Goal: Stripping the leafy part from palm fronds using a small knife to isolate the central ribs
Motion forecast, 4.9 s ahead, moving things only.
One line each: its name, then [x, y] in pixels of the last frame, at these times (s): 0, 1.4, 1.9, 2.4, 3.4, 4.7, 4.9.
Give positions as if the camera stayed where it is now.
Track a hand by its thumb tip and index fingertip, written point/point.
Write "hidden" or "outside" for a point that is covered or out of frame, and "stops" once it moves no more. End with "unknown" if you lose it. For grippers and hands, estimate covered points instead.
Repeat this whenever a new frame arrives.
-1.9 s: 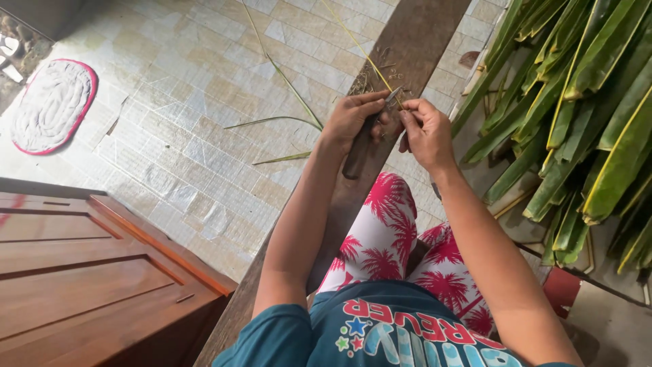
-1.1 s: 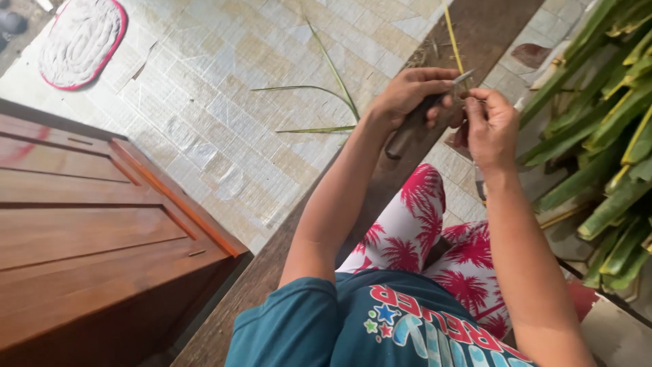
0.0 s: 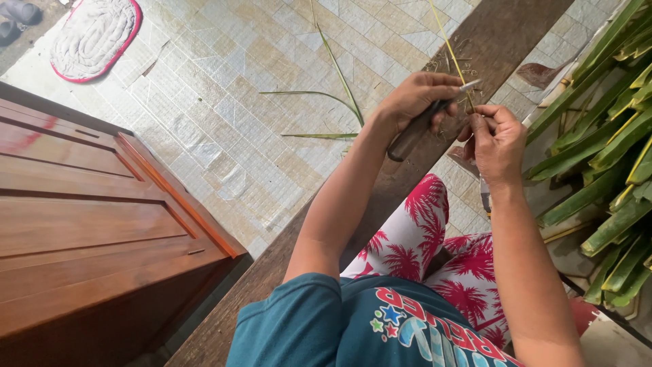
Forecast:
thin yellow palm rib: [452, 56] [447, 54] [466, 51] [461, 55] stops
left hand: [454, 90]/[460, 82] [443, 75]/[450, 69] [457, 94]/[464, 86] [457, 103]/[462, 98] [458, 103]/[463, 96] [455, 98]/[458, 94] [453, 96]/[457, 92]
right hand: [474, 114]/[470, 113] [470, 117]/[467, 116] [472, 109]/[464, 108] [467, 110]/[456, 116] [473, 112]/[463, 114] stops

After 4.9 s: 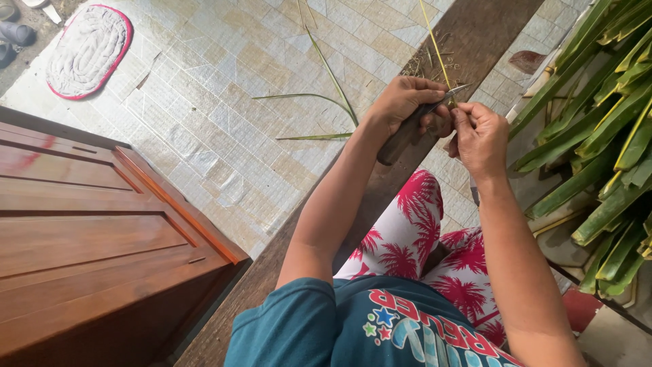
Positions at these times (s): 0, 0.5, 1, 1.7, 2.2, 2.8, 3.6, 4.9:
small knife with dark handle: [416, 120] [397, 98] [418, 119] [417, 120] [404, 104] [408, 113] [411, 116] [393, 101]
thin yellow palm rib: [438, 51] [425, 54] [437, 51] [438, 51] [425, 53] [431, 51] [427, 51] [427, 55]
left hand: [437, 93]/[441, 88] [412, 66]/[417, 59] [440, 95]/[444, 91] [438, 96]/[442, 90] [424, 75]/[431, 71] [429, 88]/[433, 81] [433, 89]/[435, 87] [415, 71]/[422, 63]

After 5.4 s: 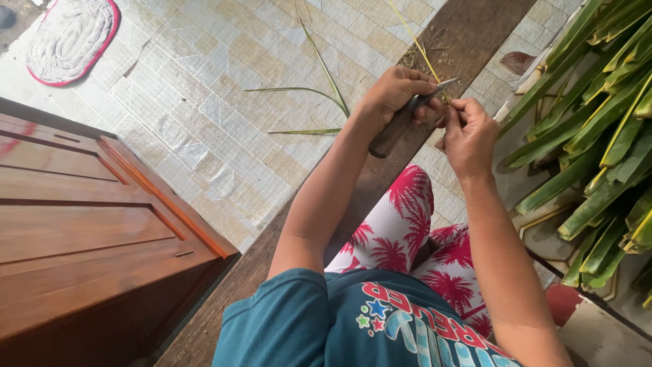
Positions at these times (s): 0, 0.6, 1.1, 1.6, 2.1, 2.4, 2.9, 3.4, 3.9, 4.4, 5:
small knife with dark handle: [409, 112] [410, 117] [388, 93] [404, 103] [413, 114] [414, 116] [426, 120] [435, 120] [444, 96] [443, 110] [422, 114]
thin yellow palm rib: [422, 51] [433, 47] [415, 53] [425, 50] [440, 46] [451, 47] [460, 42] [489, 75] [520, 74] [524, 208] [495, 200]
left hand: [431, 86]/[434, 82] [436, 91]/[443, 88] [404, 61]/[411, 57] [424, 74]/[430, 71] [436, 89]/[445, 86] [440, 91]/[447, 83] [448, 99]/[454, 109] [453, 98]/[467, 92] [463, 64]/[464, 49] [466, 82]/[470, 75] [442, 89]/[448, 81]
right hand: [448, 105]/[444, 106] [448, 106]/[447, 109] [442, 113]/[441, 113] [447, 109]/[447, 113] [452, 104]/[449, 109] [454, 104]/[440, 108] [503, 72]/[499, 69] [525, 51]/[520, 57] [532, 85]/[525, 90] [492, 86]/[489, 86] [466, 97]/[461, 97]

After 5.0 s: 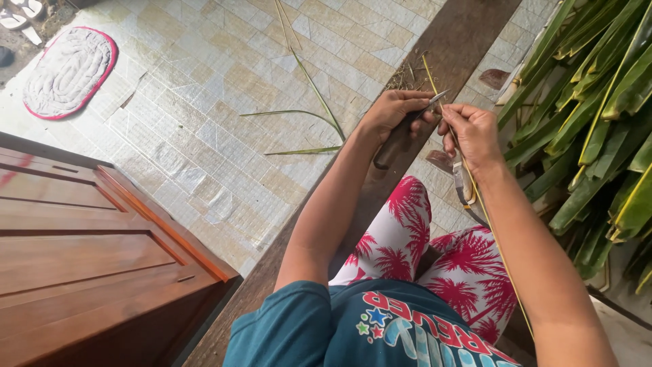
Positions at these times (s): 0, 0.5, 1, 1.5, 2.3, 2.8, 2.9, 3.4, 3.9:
small knife with dark handle: [407, 126] [403, 126] [399, 123] [382, 113] [377, 110] [374, 111] [385, 118] [394, 123] [381, 111]
thin yellow palm rib: [482, 204] [473, 207] [473, 207] [475, 209] [475, 209] [472, 209] [466, 208] stops
left hand: [424, 102]/[429, 95] [420, 103]/[424, 95] [415, 100]/[418, 92] [400, 87]/[402, 80] [393, 82]/[397, 77] [395, 80]/[397, 64] [409, 90]/[406, 61] [416, 99]/[411, 61] [397, 81]/[402, 69]
right hand: [447, 109]/[442, 109] [442, 115]/[436, 113] [440, 118]/[433, 115] [435, 121]/[428, 119] [429, 126]/[422, 126] [436, 118]/[430, 115] [437, 118]/[431, 115] [435, 119]/[431, 116] [432, 123]/[426, 121]

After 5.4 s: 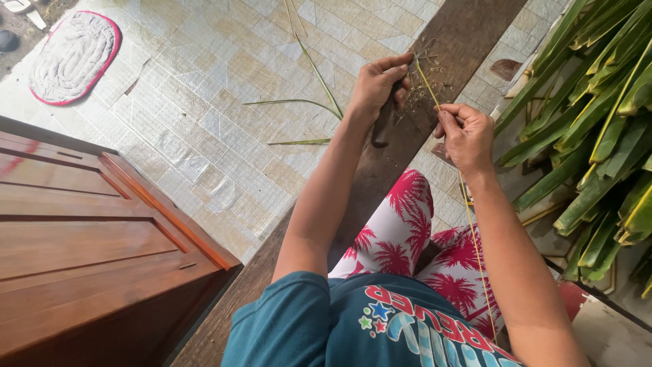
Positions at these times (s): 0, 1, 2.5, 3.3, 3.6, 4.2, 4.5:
small knife with dark handle: [392, 98] [404, 117] [395, 106] [381, 95] [375, 99] [390, 108] [379, 93]
left hand: [404, 67]/[410, 56] [427, 93]/[428, 93] [415, 81]/[418, 80] [396, 65]/[402, 64] [396, 64]/[402, 57] [413, 81]/[419, 78] [394, 64]/[400, 62]

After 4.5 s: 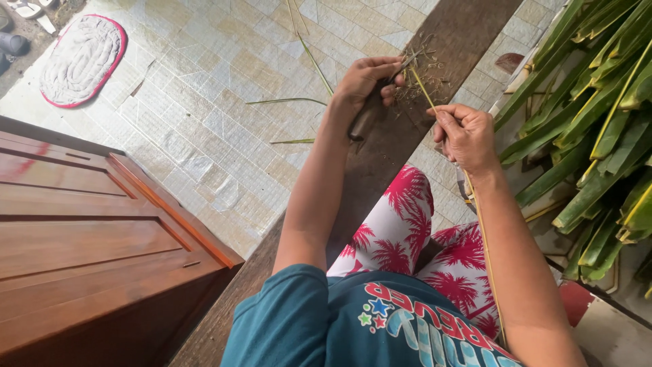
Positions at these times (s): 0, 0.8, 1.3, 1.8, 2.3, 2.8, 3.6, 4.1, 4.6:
small knife with dark handle: [381, 92] [373, 85] [400, 120] [383, 97] [366, 93] [374, 85] [369, 92] [327, 65] [225, 154]
thin yellow palm rib: [478, 206] [477, 208] [470, 207] [475, 207] [476, 207] [473, 207] [495, 140] hidden hidden
left hand: [396, 63]/[402, 60] [377, 45]/[383, 37] [423, 96]/[430, 92] [399, 65]/[407, 62] [380, 67]/[384, 51] [410, 71]/[409, 49] [411, 77]/[406, 80] [346, 61]/[343, 55] [233, 139]/[228, 145]
right hand: [439, 115]/[430, 115] [434, 118]/[426, 120] [442, 110]/[435, 106] [439, 114]/[429, 114] [435, 118]/[427, 117] [440, 111]/[432, 110] [544, 165]/[537, 159] unknown

